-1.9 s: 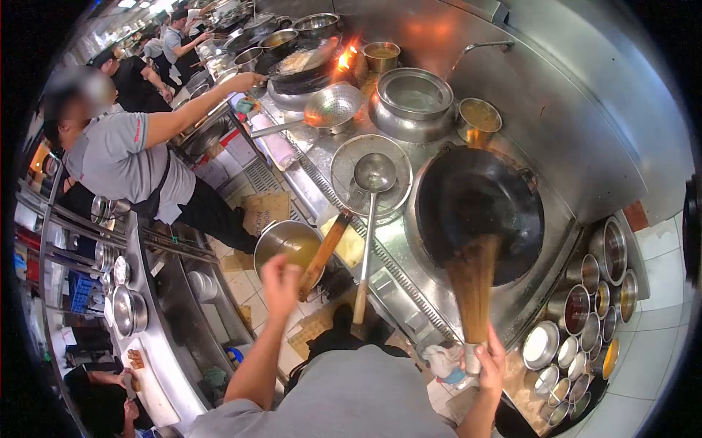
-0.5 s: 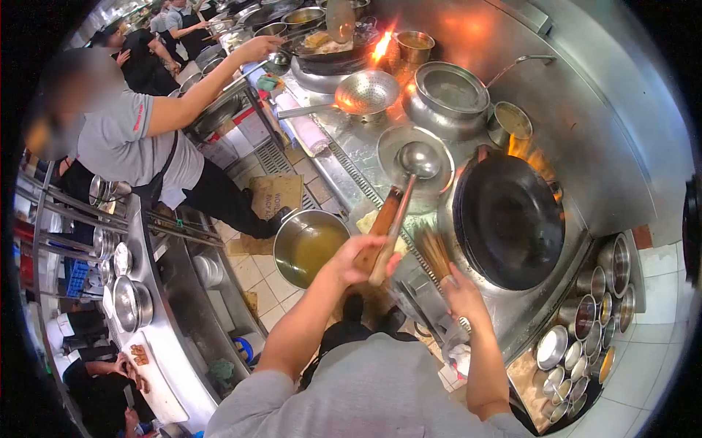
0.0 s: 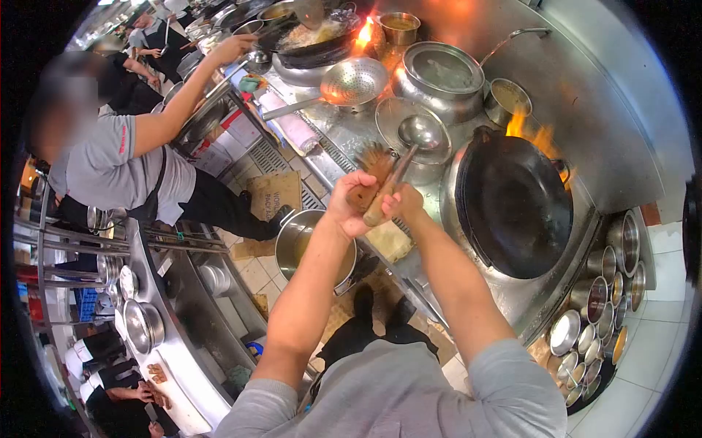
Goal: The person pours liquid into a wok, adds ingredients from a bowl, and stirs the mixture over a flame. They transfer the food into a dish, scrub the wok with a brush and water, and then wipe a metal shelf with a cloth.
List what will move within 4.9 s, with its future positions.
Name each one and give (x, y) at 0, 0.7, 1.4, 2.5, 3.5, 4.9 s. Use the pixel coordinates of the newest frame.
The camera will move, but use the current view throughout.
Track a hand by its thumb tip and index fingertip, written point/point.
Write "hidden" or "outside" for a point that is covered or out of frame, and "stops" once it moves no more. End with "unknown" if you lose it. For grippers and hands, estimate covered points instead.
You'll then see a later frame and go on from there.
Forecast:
bamboo wok brush: (384, 175) (409, 203) (436, 241) (522, 334) (515, 320) (531, 337)
long steel ladle: (401, 168) (398, 171) (403, 203) (400, 223) stops
mesh strainer with wooden handle: (395, 151) (398, 156) (404, 175) (396, 196) stops
left hand: (369, 178)/(401, 178) (367, 185)/(398, 183) (363, 234)/(387, 230) (343, 261)/(368, 276) (337, 266)/(361, 271) (338, 281)/(357, 289)
right hand: (385, 198)/(390, 189) (426, 223)/(427, 216) (450, 265)/(448, 254) (531, 351)/(529, 335) (525, 340)/(526, 324) (520, 355)/(533, 349)

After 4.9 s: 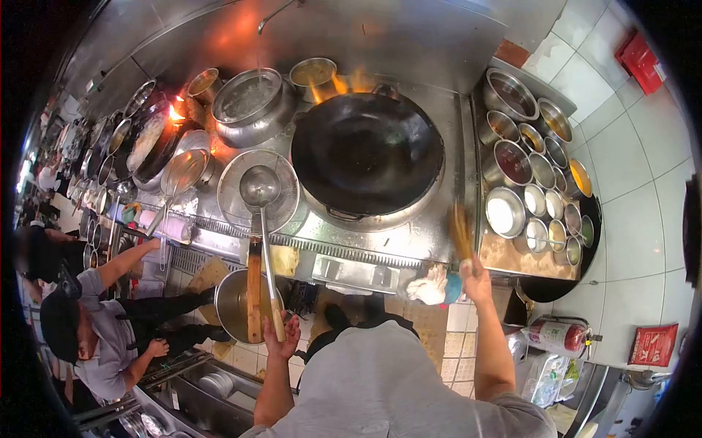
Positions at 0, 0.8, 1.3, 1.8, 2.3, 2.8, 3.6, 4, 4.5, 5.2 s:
bamboo wok brush: (464, 243) (455, 61) (411, 97) (438, 125) (350, 181) (353, 157) (408, 189) (333, 221) (392, 251) (452, 252)
left hand: (263, 317)/(283, 314) (330, 255)/(323, 236) (369, 222)/(363, 218) (369, 221)/(364, 220) (367, 220)/(362, 219) (368, 222)/(364, 216) (364, 223)/(360, 219) (353, 301)/(351, 289) (317, 337)/(315, 326) (318, 327)/(315, 316)
right hand: (465, 265)/(477, 252) (469, 88)/(475, 78) (413, 110)/(421, 104) (440, 142)/(442, 147) (381, 179)/(379, 180) (371, 172)/(370, 174) (425, 190)/(422, 181) (374, 244)/(366, 214) (423, 258)/(404, 244) (473, 264)/(466, 249)

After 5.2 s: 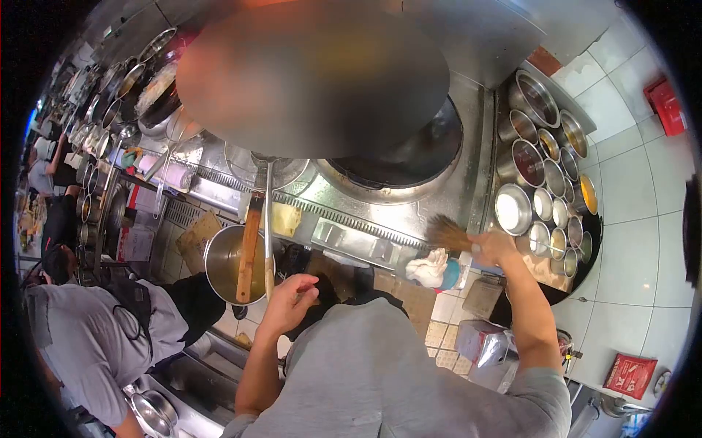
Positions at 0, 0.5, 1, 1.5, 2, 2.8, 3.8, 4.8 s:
long steel ladle: (269, 214) (269, 214) (269, 214) (239, 182) (253, 72) (346, 24) (494, 124) (333, 110)
mesh strainer with wooden handle: (259, 188) (259, 188) (253, 184) (249, 179) (259, 165) stops
left hand: (315, 293)/(313, 280) (259, 301)/(245, 291) (240, 283)/(243, 281) (239, 272)/(245, 268) (248, 254)/(256, 252) (335, 285)/(333, 277) (379, 280)/(380, 270) (342, 284)/(333, 280)
right hand: (477, 253)/(472, 237) (452, 267)/(463, 245) (335, 277)/(334, 270) (294, 256)/(290, 248) (264, 109)/(271, 107) (367, 19)/(377, 21) (511, 158)/(511, 159) (372, 210)/(375, 204)

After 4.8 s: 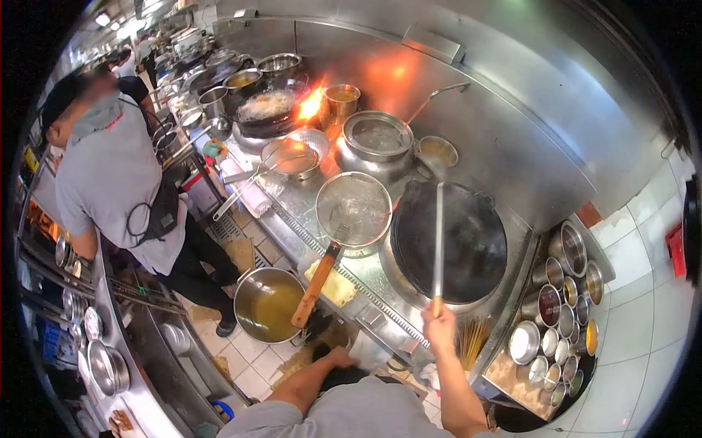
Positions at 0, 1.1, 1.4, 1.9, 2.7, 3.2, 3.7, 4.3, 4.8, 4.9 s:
long steel ladle: (439, 230) (396, 247) (447, 177) (424, 109) (355, 250) (342, 271) stops
steel swivel faucet: (442, 90) (442, 90) (442, 90) (438, 69) (449, 73) stops
light grey cloth: (370, 353) (345, 350) (348, 351) (348, 351) hidden hidden hidden (367, 343) stops
left hand: (360, 362)/(351, 356) (323, 358)/(312, 352) (323, 360)/(308, 360) (320, 364)/(311, 369) (410, 330)/(414, 307) (426, 306)/(423, 295) (414, 362)/(418, 349) (350, 389)/(344, 380) (311, 432)/(306, 435) (311, 431)/(307, 432)
right hand: (423, 313)/(428, 309) (384, 309)/(387, 310) (423, 231)/(429, 232) (404, 135)/(403, 140) (327, 315)/(325, 317) (411, 371)/(414, 365) (467, 378)/(484, 363) (473, 357)/(486, 346) (485, 358)/(489, 351) (478, 358)/(481, 352)

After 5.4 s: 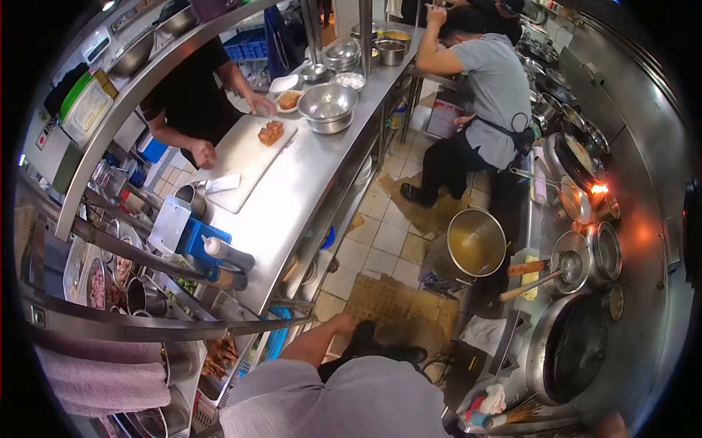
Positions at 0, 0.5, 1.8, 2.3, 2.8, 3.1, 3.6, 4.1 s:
left hand: (355, 330)/(349, 330) (321, 351)/(321, 354) (305, 425)/(304, 425) (296, 417)/(299, 418) (303, 394)/(304, 395) (309, 418)/(309, 418) (307, 415)/(305, 411) outside/(210, 431)
right hand: (596, 430)/(600, 415) (582, 436)/(586, 415) (617, 429)/(620, 412) unknown

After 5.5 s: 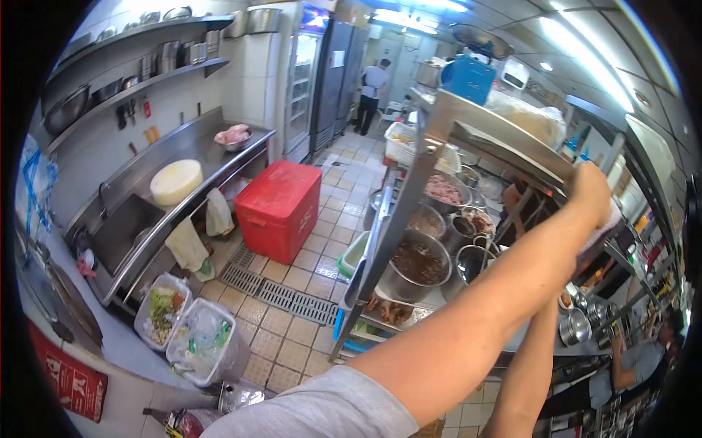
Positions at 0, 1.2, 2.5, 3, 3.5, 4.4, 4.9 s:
pink towel: (601, 228) hidden (598, 254) (584, 264) (593, 259) (580, 274) (573, 279)
left hand: (602, 210)/(593, 196) (597, 213)/(592, 195) (603, 209)/(599, 195) (607, 215)/(598, 195) (604, 214)/(597, 197) (608, 215)/(595, 197) (614, 217)/(603, 194)
right hand: (547, 250)/(559, 247) (587, 208)/(594, 200) (562, 286)/(571, 272) (556, 297)/(567, 275) (553, 294)/(566, 279) (547, 316)/(559, 302) (552, 317)/(564, 306)

